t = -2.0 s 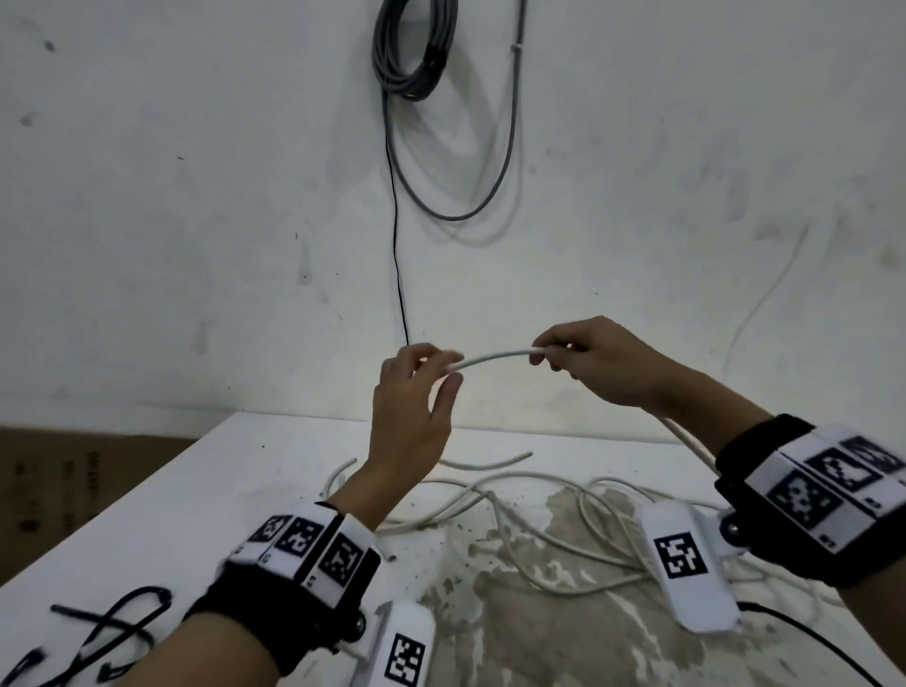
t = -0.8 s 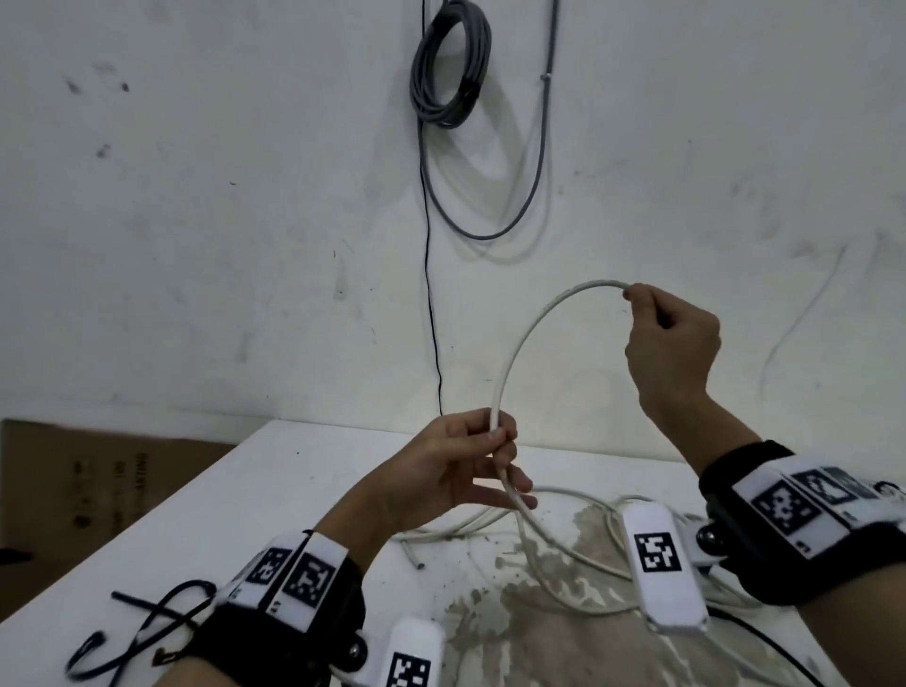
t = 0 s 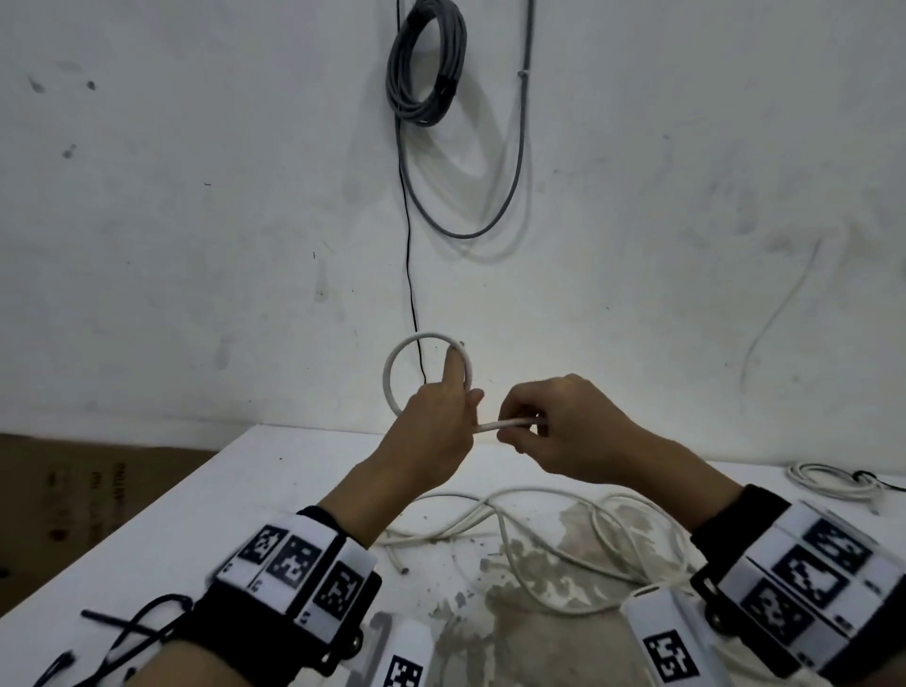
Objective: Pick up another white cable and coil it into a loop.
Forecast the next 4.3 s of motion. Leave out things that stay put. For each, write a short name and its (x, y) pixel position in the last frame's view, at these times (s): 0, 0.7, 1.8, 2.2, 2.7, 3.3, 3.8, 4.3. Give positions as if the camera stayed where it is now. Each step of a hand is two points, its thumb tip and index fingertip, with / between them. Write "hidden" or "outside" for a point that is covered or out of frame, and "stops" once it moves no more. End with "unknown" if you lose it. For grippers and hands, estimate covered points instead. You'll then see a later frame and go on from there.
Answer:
white cable: (450, 341) (468, 401) (477, 350) (451, 349) (454, 328) (509, 383) (485, 349) (487, 314)
left hand: (475, 392)/(475, 350) (468, 400)/(483, 411) (388, 328)/(406, 339) (376, 305)/(395, 315) (492, 367)/(492, 362) (512, 403)/(482, 419) (451, 346)/(435, 363) (475, 347)/(465, 383)
right hand: (497, 428)/(501, 423) (512, 382)/(496, 389) (552, 405)/(547, 440) (516, 457)/(489, 447) (477, 456)/(469, 455) (522, 370)/(563, 367) (539, 390)/(540, 413) (554, 268)/(543, 263)

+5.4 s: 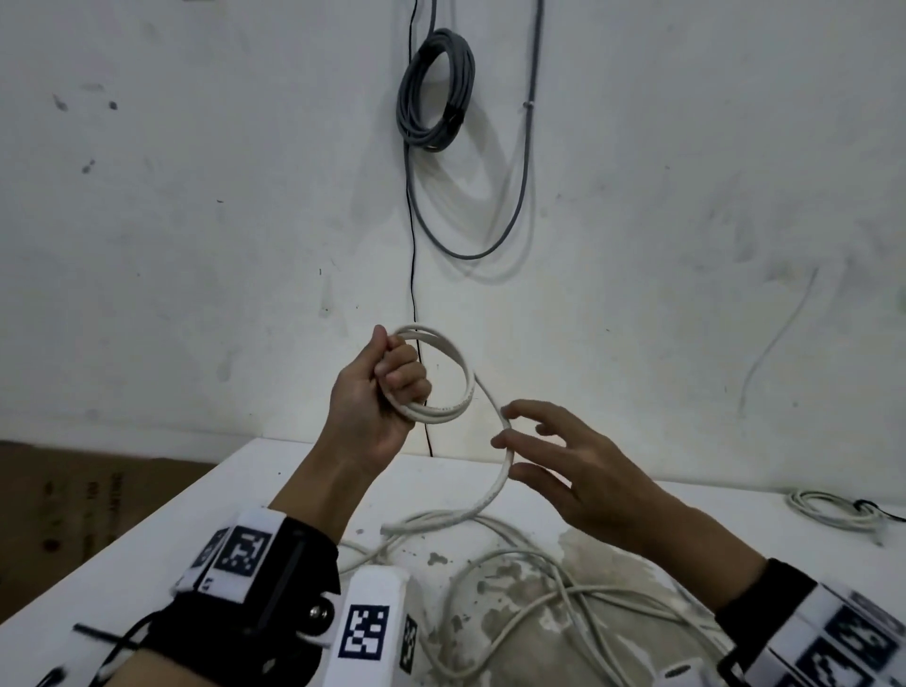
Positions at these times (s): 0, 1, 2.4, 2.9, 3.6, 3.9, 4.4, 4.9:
white cable: (464, 371) (523, 407) (495, 520) (496, 553) (527, 520) (509, 524) (484, 558) (463, 543)
left hand: (382, 327)/(389, 347) (447, 374)/(480, 390) (452, 396)/(485, 419) (468, 392)/(482, 451) (499, 376)/(517, 414) (479, 375)/(498, 430) (462, 397)/(469, 455) (444, 411)/(448, 436)
right hand: (512, 458)/(496, 441) (534, 368)/(498, 396) (526, 387)/(492, 395) (499, 420)/(505, 441) (531, 395)/(537, 415) (527, 395)/(524, 419) (500, 418)/(485, 430) (460, 414)/(506, 451)

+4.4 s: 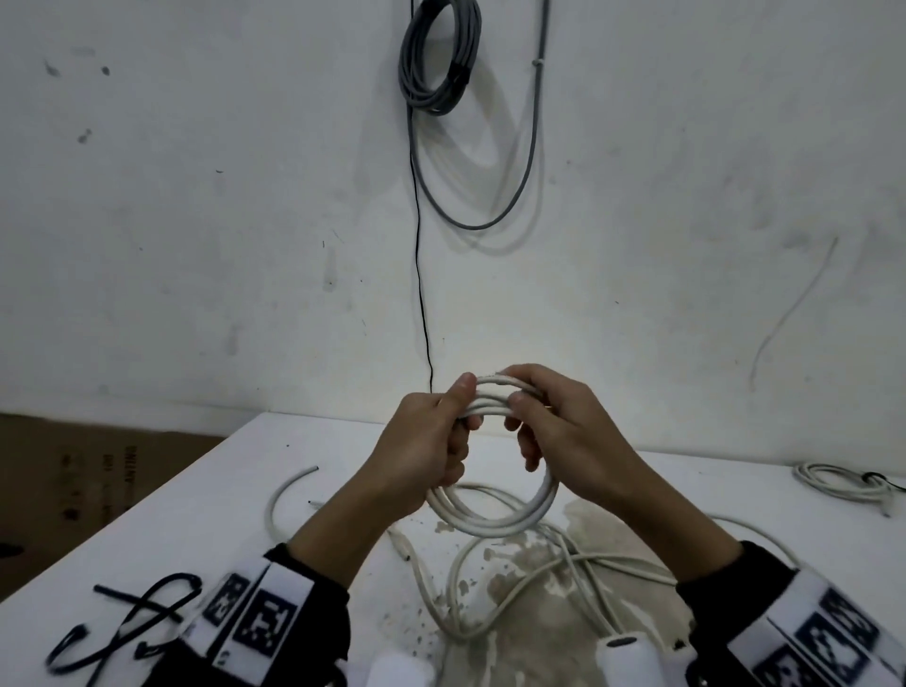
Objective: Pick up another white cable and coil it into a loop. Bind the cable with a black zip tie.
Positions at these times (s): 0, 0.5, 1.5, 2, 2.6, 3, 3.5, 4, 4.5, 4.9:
white cable: (491, 524) (470, 509) (235, 645) outside outside outside (302, 643) (417, 608) (434, 611) (435, 630)
black zip tie: (153, 591) (153, 591) (153, 591) (153, 591) (182, 564) (224, 480) (318, 547) (458, 503) (433, 487) (439, 484)
left hand: (469, 366)/(475, 424) (450, 379)/(454, 405) (262, 483)/(281, 499) (101, 643)/(149, 614) (128, 601)/(166, 596) (209, 541)/(237, 535) (327, 507)/(349, 517) (409, 476)/(432, 459) (431, 491)/(445, 479) (423, 493)/(451, 478)
right hand: (507, 387)/(492, 400) (467, 383)/(514, 420) (255, 485)/(290, 534) (113, 620)/outside (206, 547)/(220, 544) (279, 468)/(281, 486) (351, 504)/(360, 514) (417, 464)/(416, 483) (444, 477)/(430, 470) (435, 482)/(422, 478)

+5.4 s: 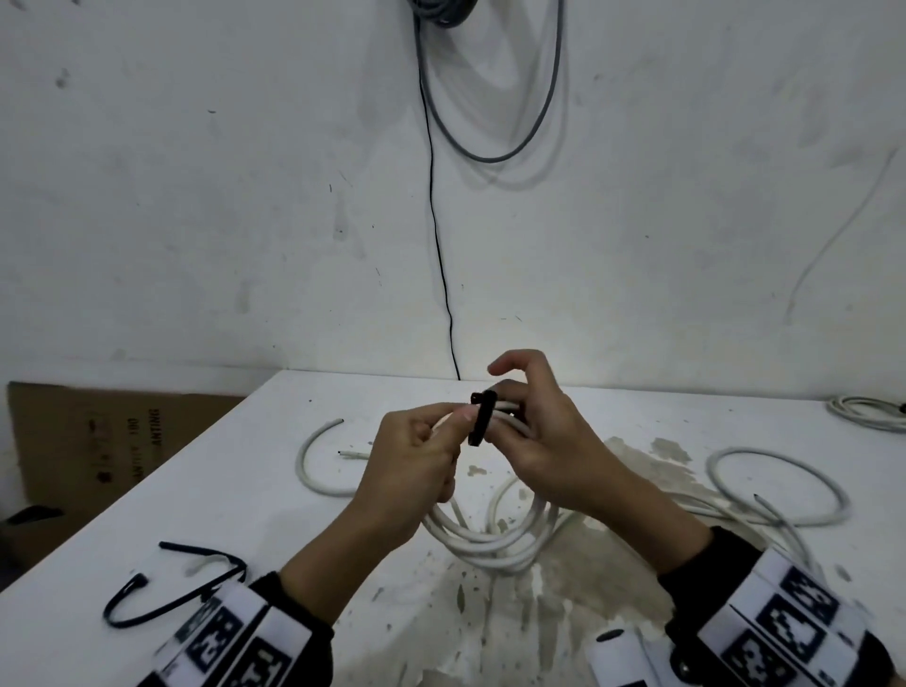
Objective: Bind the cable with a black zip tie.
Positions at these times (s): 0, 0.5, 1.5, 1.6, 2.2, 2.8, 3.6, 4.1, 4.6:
white cable: (488, 548) (487, 547) (497, 542) (500, 541) (493, 527) (493, 523) (502, 465) (509, 478) (520, 486)
black zip tie: (483, 416) (502, 472) (501, 370) (493, 373) (503, 428) (514, 430) (525, 437) (528, 454) (543, 443)
left hand: (468, 404)/(490, 430) (474, 398)/(490, 429) (470, 397)/(494, 412) (472, 398)/(495, 412) (468, 383)/(487, 401) (486, 395)/(512, 410) (503, 430)/(502, 429) (511, 440)/(507, 451) (527, 443)/(522, 441)
right hand: (477, 416)/(485, 371) (483, 419)/(480, 369) (485, 406)/(468, 406) (494, 389)/(471, 400) (496, 366)/(521, 418) (496, 373)/(535, 415) (497, 391)/(502, 395) (495, 400)/(493, 403) (508, 397)/(515, 409)

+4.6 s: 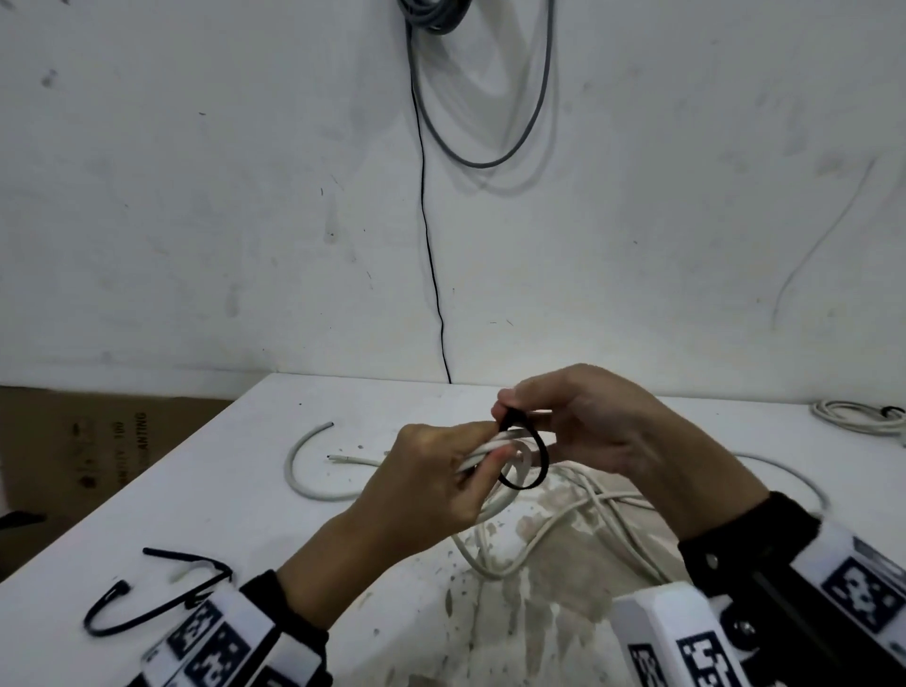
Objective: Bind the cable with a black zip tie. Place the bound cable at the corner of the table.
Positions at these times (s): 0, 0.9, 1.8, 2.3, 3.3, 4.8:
white cable: (507, 489) (492, 532) (499, 591) (498, 583) (489, 524) hidden
black zip tie: (529, 446) (515, 417) (510, 431) (514, 418) (488, 395) hidden
left hand: (514, 446)/(509, 444) (505, 435)/(510, 449) (491, 422)/(509, 449) (496, 431)/(520, 448) (476, 377)/(495, 396) unknown
right hand: (496, 400)/(502, 413) (493, 371)/(497, 379) (515, 360)/(520, 386) (508, 374)/(511, 382) (486, 348)/(486, 426) unknown

